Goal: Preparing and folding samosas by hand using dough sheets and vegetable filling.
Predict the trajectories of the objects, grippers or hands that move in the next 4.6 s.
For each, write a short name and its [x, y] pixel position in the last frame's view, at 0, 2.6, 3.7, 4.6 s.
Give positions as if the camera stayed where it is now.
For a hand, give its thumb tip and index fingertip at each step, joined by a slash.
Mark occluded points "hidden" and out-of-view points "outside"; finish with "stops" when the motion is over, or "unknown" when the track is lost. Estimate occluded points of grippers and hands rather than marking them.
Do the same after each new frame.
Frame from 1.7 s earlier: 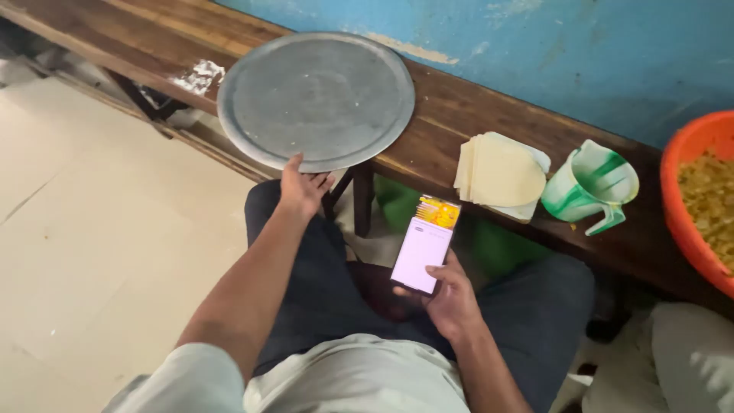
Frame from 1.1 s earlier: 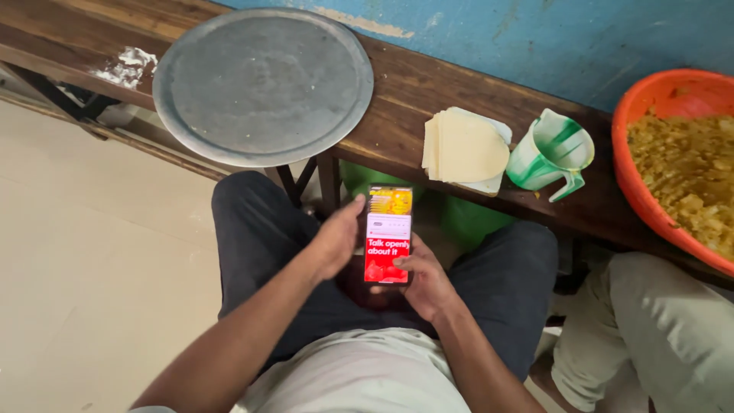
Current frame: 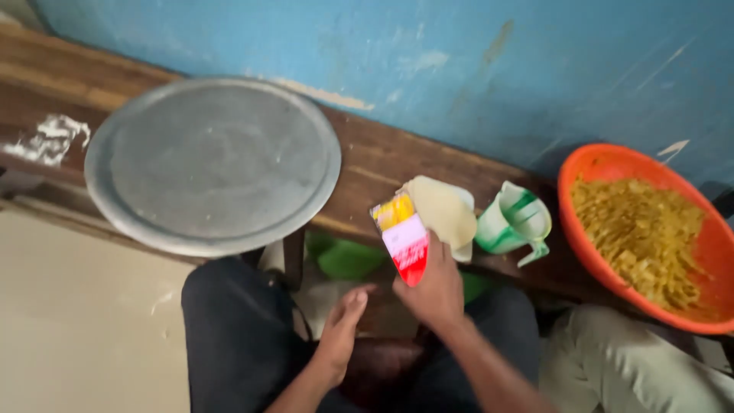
smartphone with lit screen: [401, 237] [417, 152] stops
pale samosa dough sheet: [443, 211] [443, 211] [442, 226] [377, 319]
left hand: [362, 296]/[375, 291] [506, 269]/[514, 234] [396, 311]/[392, 301] [336, 272]/[397, 274]
right hand: [402, 275]/[429, 226] [387, 293]/[385, 273] [463, 208]/[464, 208] [473, 232]/[493, 230]

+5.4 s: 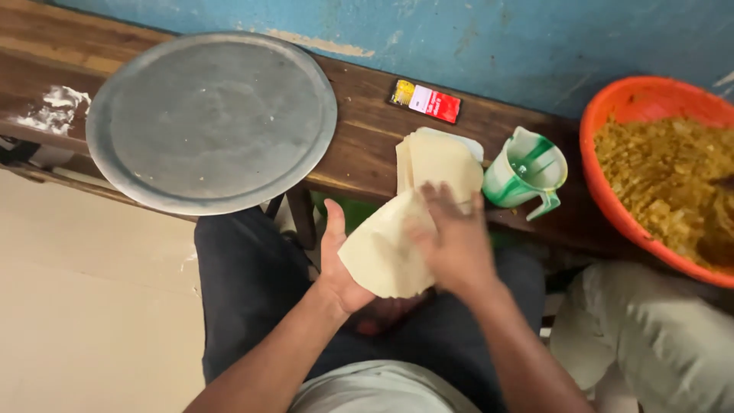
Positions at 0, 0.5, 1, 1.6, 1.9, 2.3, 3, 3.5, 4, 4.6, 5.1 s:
pale samosa dough sheet: [388, 247] [420, 260] [411, 271] [470, 223] [504, 252] [516, 241] [514, 260] [515, 270] [549, 253] [426, 247] [408, 240]
left hand: [326, 200]/[410, 204] [390, 227]/[418, 222] [364, 215]/[398, 204] [412, 220]/[427, 206] [388, 256]/[403, 242] [435, 283]/[431, 250] [444, 313]/[442, 267] [443, 311]/[443, 268] [464, 287]/[463, 244] [425, 255]/[424, 219] [416, 249]/[411, 223]
right hand: [399, 240]/[417, 194] [454, 241]/[426, 242] [433, 246]/[407, 244] [440, 223]/[436, 218] [426, 252]/[424, 250] [487, 262]/[488, 244] [639, 199]/[636, 196] [642, 187]/[632, 192] [697, 185]/[694, 181] [434, 255]/[417, 241] [436, 242]/[429, 222]

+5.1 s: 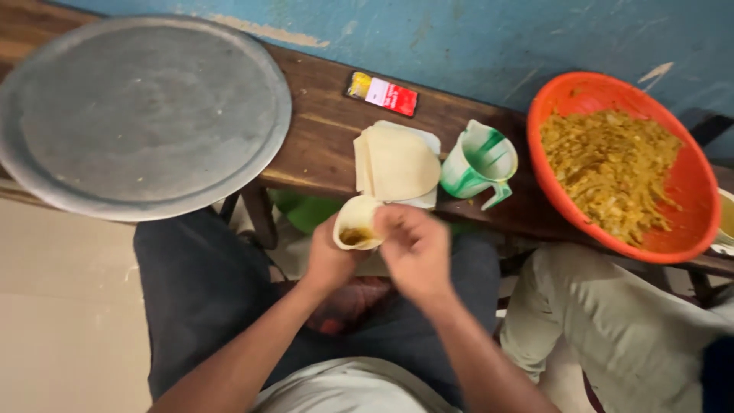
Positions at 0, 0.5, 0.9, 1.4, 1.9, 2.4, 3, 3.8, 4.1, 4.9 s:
pale samosa dough sheet: [359, 225] [366, 230] [360, 225] [366, 245] [370, 249] [369, 250] [368, 246] [352, 238] [319, 239] [387, 321]
left hand: [376, 243]/[370, 218] [379, 254]/[376, 218] [377, 249]/[373, 218] [385, 276]/[390, 211] [388, 280]/[394, 209] [384, 297]/[402, 213] [392, 260]/[398, 261] [355, 256]/[378, 221] [276, 213]/[348, 197] [324, 258]/[396, 236]
right hand: [394, 235]/[386, 215] [455, 171]/[466, 167] [330, 299]/[342, 250] [394, 234]/[393, 223] [395, 245]/[375, 238] [371, 254]/[375, 237] [356, 243]/[359, 228] [386, 243]/[390, 217] [334, 239]/[344, 222] [350, 348]/[405, 234]

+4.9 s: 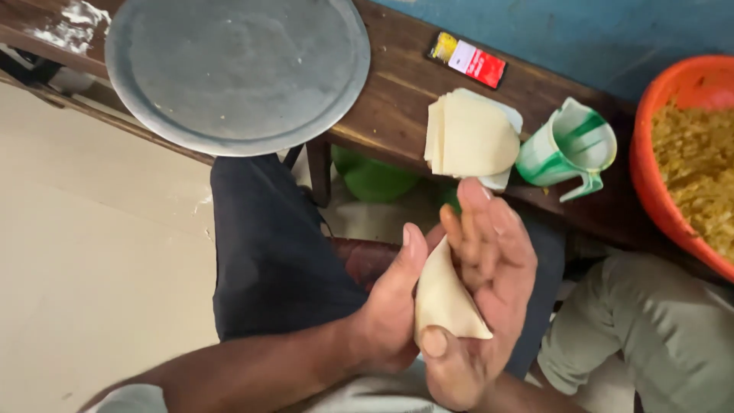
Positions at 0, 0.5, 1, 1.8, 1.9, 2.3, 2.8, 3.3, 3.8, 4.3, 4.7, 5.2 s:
pale samosa dough sheet: [445, 301] [402, 248] [392, 193] [281, 104] [263, 133] stops
pale samosa dough sheet: [479, 135] [479, 135] [479, 135] [479, 135] [479, 135] [479, 135] [462, 138] [451, 121] [424, 205] [392, 206] [414, 216] [419, 225]
left hand: [402, 223]/[478, 213] [343, 189]/[431, 196] [323, 152]/[354, 116] [315, 158]/[332, 158] [314, 160]/[335, 160] [327, 158]/[351, 167] [318, 158]/[342, 168] [392, 155]/[415, 159] [371, 157]/[447, 157] [360, 152]/[432, 168] [358, 147]/[443, 168] [404, 172]/[443, 173]
right hand: [432, 320]/[504, 210] [512, 192]/[488, 97] [391, 213]/[415, 159] [260, 113]/[252, 85] [247, 127]/[238, 106] [479, 79]/[479, 75] [432, 97]/[432, 92] [457, 123]/[460, 118] [541, 145]/[562, 159] [384, 250]/[404, 178] [487, 178]/[469, 160] [476, 202]/[446, 202]

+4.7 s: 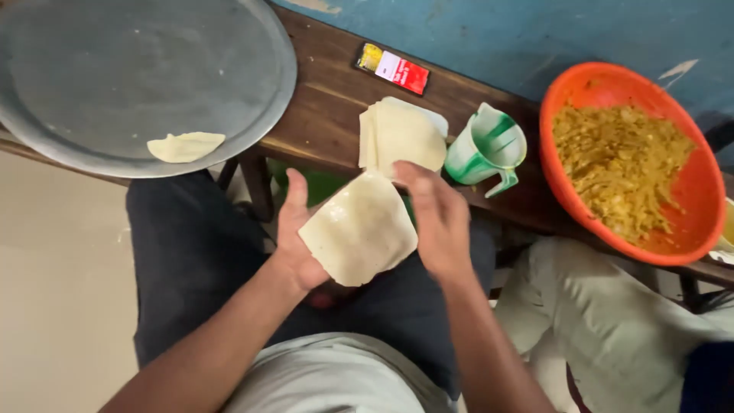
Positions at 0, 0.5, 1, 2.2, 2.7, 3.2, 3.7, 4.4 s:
pale samosa dough sheet: [359, 229] [364, 238] [385, 197] [410, 216] [422, 252] [421, 244] [398, 219] [383, 210]
left hand: [292, 168]/[379, 180] [336, 194]/[376, 188] [301, 139]/[352, 115] [430, 249]/[437, 213] [433, 276]/[436, 219] [430, 276]/[431, 214] [409, 256]/[411, 194] [390, 241]/[390, 206]
right hand: [417, 190]/[402, 172] [411, 213]/[384, 215] [373, 239]/[375, 200] [616, 145]/[621, 140] [603, 156]/[611, 159] [656, 147]/[643, 158] [439, 231]/[428, 210] [383, 261]/[359, 233]

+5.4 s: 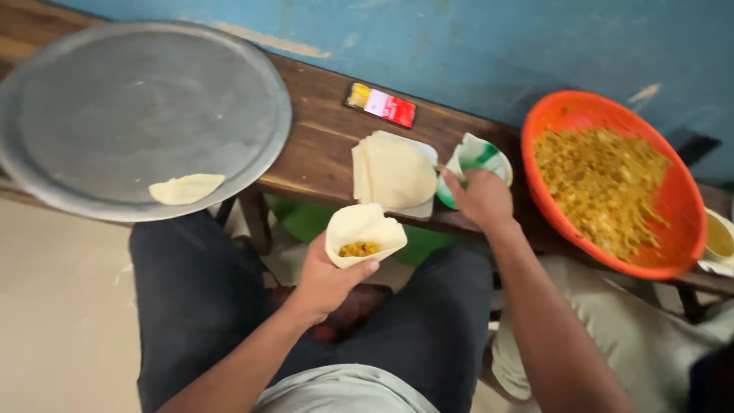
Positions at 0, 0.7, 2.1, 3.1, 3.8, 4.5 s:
pale samosa dough sheet: [362, 235] [369, 218] [369, 251] [349, 250] [368, 311] [329, 271]
left hand: [378, 264]/[371, 223] [365, 237]/[367, 208] [395, 265]/[401, 245] [354, 261]/[373, 216] [340, 256]/[402, 253] [275, 217]/[360, 215]
right hand: [458, 168]/[472, 178] [341, 279]/[355, 251] [366, 253]/[372, 235] [379, 252]/[376, 230] [342, 330]/[400, 239] [416, 196]/[367, 140]

